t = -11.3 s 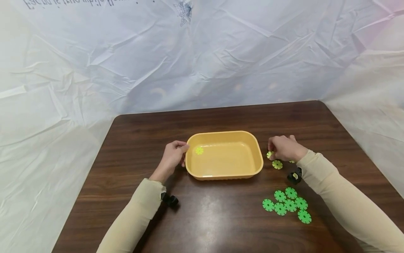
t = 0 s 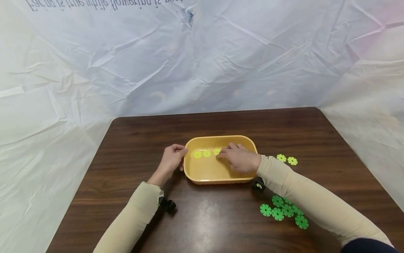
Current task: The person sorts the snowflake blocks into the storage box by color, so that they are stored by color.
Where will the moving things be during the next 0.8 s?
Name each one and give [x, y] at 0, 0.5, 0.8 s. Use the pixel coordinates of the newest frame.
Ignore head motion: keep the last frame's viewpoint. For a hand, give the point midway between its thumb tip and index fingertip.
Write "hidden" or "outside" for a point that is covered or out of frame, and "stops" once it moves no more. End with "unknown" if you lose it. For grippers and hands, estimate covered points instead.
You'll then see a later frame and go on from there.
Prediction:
right hand: [224, 160] [222, 159] [227, 152]

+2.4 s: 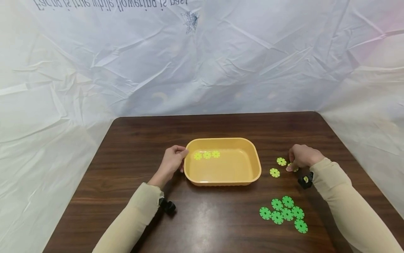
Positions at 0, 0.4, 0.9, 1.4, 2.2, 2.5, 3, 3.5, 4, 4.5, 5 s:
yellow snowflake block: [293, 167] [293, 167] [290, 165] [274, 142] [243, 145] [237, 150] [228, 158] [226, 156] stops
right hand: [293, 168] [293, 168] [290, 164] [278, 142] [245, 146] [236, 153] [231, 161] [232, 162] [231, 160] [233, 151] [278, 147]

